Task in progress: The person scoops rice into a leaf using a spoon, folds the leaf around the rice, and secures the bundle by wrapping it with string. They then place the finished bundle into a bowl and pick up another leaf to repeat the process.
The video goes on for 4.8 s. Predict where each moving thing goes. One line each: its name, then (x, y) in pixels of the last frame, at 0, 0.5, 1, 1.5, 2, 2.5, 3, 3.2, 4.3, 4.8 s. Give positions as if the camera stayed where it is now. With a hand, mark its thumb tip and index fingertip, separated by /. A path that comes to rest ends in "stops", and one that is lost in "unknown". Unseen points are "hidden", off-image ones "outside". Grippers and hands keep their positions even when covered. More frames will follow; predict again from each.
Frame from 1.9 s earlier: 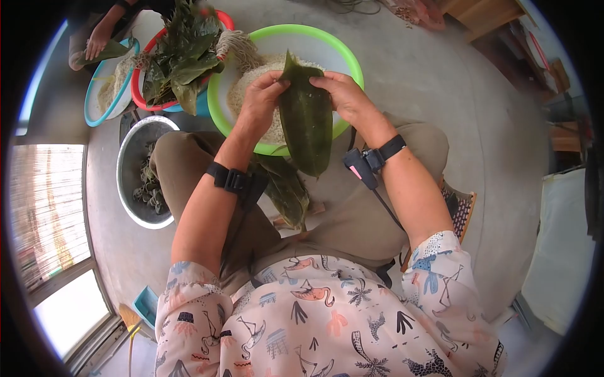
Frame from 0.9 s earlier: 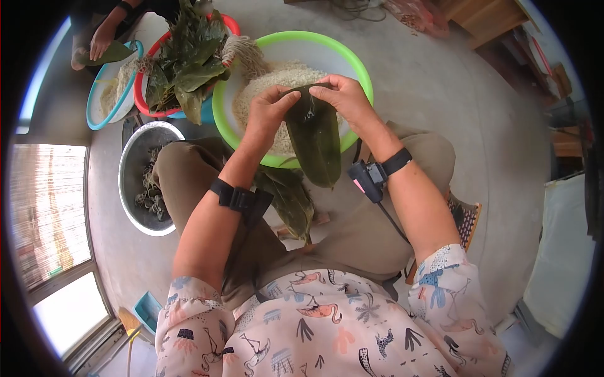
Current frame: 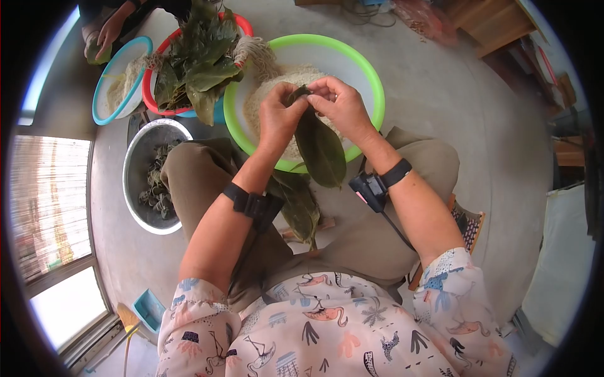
green bamboo leaf: (317, 138) (308, 131) (310, 140) (313, 135) (311, 128) (308, 132) (302, 141) (305, 145) (255, 147) (258, 148)
left hand: (303, 98)/(297, 94) (314, 97)/(312, 87) (310, 99)/(320, 96) (304, 102)/(308, 99) (292, 90)/(305, 90) (294, 93)/(315, 95) (279, 95)/(298, 93) (279, 97)/(297, 95) (237, 110)/(242, 106) (234, 111)/(242, 108)
right hand: (311, 98)/(312, 90) (330, 77)/(321, 81) (327, 93)/(328, 79) (317, 103)/(325, 82) (311, 106)/(317, 97) (308, 111)/(314, 95) (297, 127)/(306, 96) (294, 127)/(301, 97) (316, 133)/(306, 125) (327, 127)/(330, 120)

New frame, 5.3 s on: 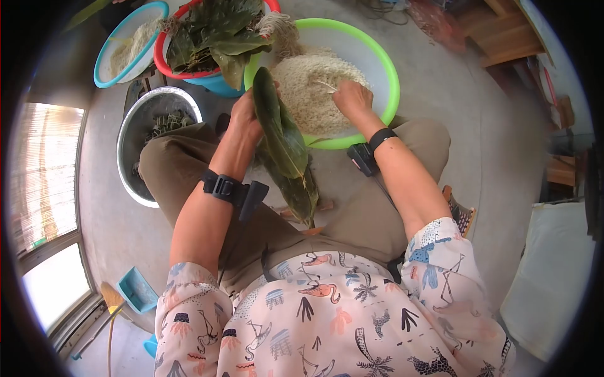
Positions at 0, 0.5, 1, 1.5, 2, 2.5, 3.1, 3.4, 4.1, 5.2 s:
green bamboo leaf: (279, 123) (284, 126) (290, 121) (304, 118) (317, 123) (314, 125) (295, 121) (294, 118) (313, 119) (298, 116)
white soup spoon: (327, 86) (343, 74) (334, 80) (330, 71) (314, 78) (322, 75) (334, 89) (333, 84) (326, 72) (333, 80)
left hand: (261, 81)/(270, 81) (266, 85)/(275, 85) (270, 82)/(278, 81) (287, 79)/(296, 77) (285, 82)/(305, 76) (295, 79)/(308, 78) (272, 79)/(288, 79) (266, 80)/(284, 76) (277, 79)/(301, 73) (260, 81)/(287, 76)
right hand: (340, 95)/(342, 94) (346, 69)/(345, 71) (345, 76)/(339, 77) (348, 66)/(338, 68) (321, 76)/(319, 71) (336, 69)/(328, 70) (342, 85)/(337, 87) (342, 81)/(336, 83) (341, 71)/(332, 70) (341, 76)/(334, 76)

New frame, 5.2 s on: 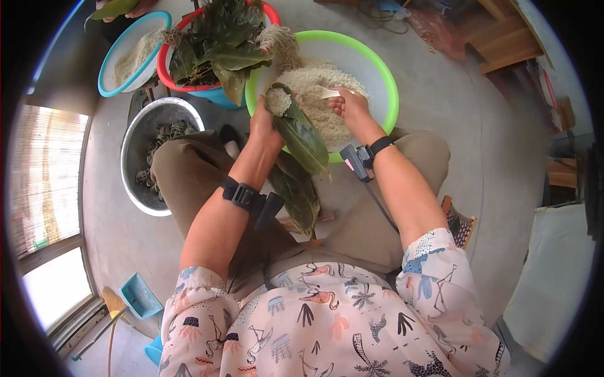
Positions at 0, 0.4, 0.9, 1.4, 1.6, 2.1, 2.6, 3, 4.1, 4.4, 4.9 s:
green bamboo leaf: (297, 130) (304, 127) (311, 129) (299, 129) (296, 129) (304, 126) (311, 128) (310, 132) (311, 130) (311, 132) (314, 140)
white soup spoon: (331, 93) (326, 81) (319, 94) (335, 95) (329, 101) (316, 87) (317, 95) (320, 88) (331, 87) (327, 87) (320, 91)
left hand: (260, 96)/(286, 90) (263, 95)/(289, 88) (272, 91)/(298, 85) (261, 94)/(287, 87) (254, 96)/(281, 88) (261, 97)/(285, 89) (272, 92)/(299, 87) (287, 87)/(303, 84) (283, 82)/(306, 82) (281, 84)/(307, 84) (282, 88)/(309, 91)
right hand: (339, 89)/(333, 89) (340, 79)/(331, 79) (337, 89)/(326, 90) (345, 89)/(340, 90) (338, 95)/(332, 97) (334, 85)/(325, 85) (333, 90)/(323, 90) (337, 85)/(325, 85) (352, 84)/(340, 84) (348, 84)/(335, 83) (340, 87)/(329, 87)

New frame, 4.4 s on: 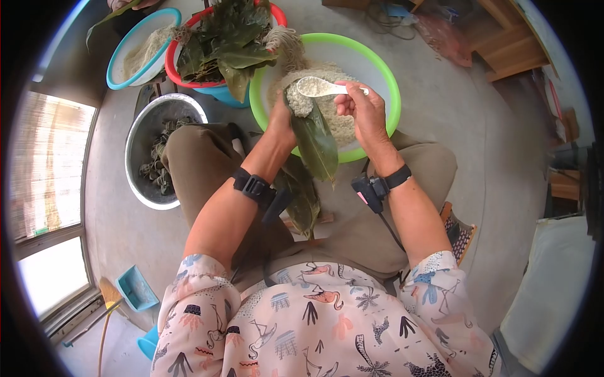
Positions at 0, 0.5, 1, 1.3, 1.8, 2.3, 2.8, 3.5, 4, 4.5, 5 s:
green bamboo leaf: (312, 133) (316, 140) (317, 136) (316, 128) (313, 133) (308, 133) (306, 130) (304, 122) (315, 130) (314, 112) (330, 81)
white soup spoon: (329, 89) (323, 93) (321, 96) (293, 90) (320, 97) (333, 82) hidden hidden hidden hidden hidden
left hand: (285, 85)/(311, 86) (286, 88)/(313, 92) (279, 92)/(311, 93) (277, 91)/(305, 88) (276, 87)/(308, 87) (273, 88)/(304, 87) (269, 90)/(295, 89) (261, 75)/(298, 77) (280, 74)/(312, 75) (287, 71)/(317, 78) (305, 74)/(331, 72)
right hand: (350, 86)/(338, 86) (342, 89)/(331, 89) (339, 89)/(330, 89) (317, 104)/(310, 92) (339, 90)/(328, 90) (352, 81)/(342, 79) (321, 100)/(318, 95) (330, 123)/(326, 90) (333, 122)/(320, 112) (334, 114)/(330, 106) (331, 89)/(339, 92)

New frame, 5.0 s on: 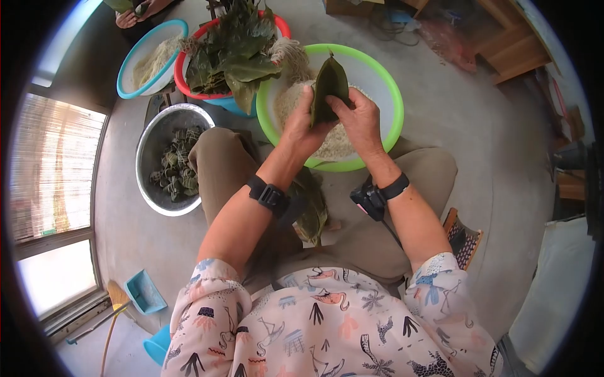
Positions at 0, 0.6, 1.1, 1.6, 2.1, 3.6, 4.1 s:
green bamboo leaf: (328, 92) (326, 86) (313, 92) (308, 81) stops
left hand: (305, 86)/(330, 84) (306, 87)/(323, 85) (301, 90)/(315, 91) (300, 90)/(316, 91) (293, 91)/(316, 87) (297, 91)/(315, 93) (301, 92)/(317, 93)
right hand: (329, 100)/(338, 102) (325, 94)/(337, 90) (317, 92)/(320, 80) (311, 96)/(314, 81) (307, 100)/(314, 82) (312, 104)/(314, 94) (316, 103)/(318, 93)

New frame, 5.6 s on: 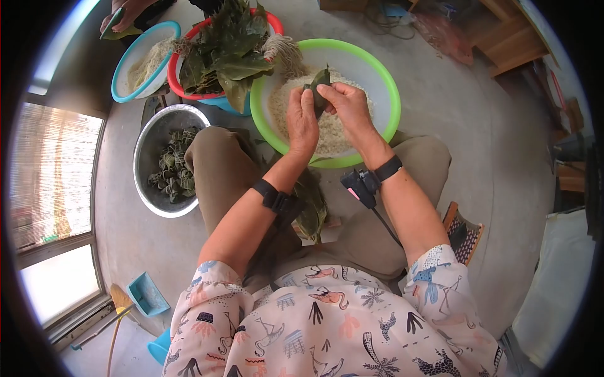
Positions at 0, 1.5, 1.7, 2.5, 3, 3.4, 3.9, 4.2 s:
green bamboo leaf: (320, 91) (319, 114) (320, 116) (312, 95) (312, 90) (311, 89) (310, 90) (316, 92)
left hand: (308, 92)/(311, 92) (311, 99)/(321, 113) (313, 99)/(324, 114) (297, 89)/(314, 98) (298, 87)/(310, 96) (294, 89)/(300, 90) (296, 90)/(300, 93) (303, 92)/(305, 97)
right hand: (321, 88)/(318, 96) (338, 97)/(328, 88) (338, 98)/(333, 93) (342, 94)/(341, 85) (322, 100)/(319, 99) (330, 93)/(328, 87) (314, 104)/(314, 100) (319, 99)/(314, 102)

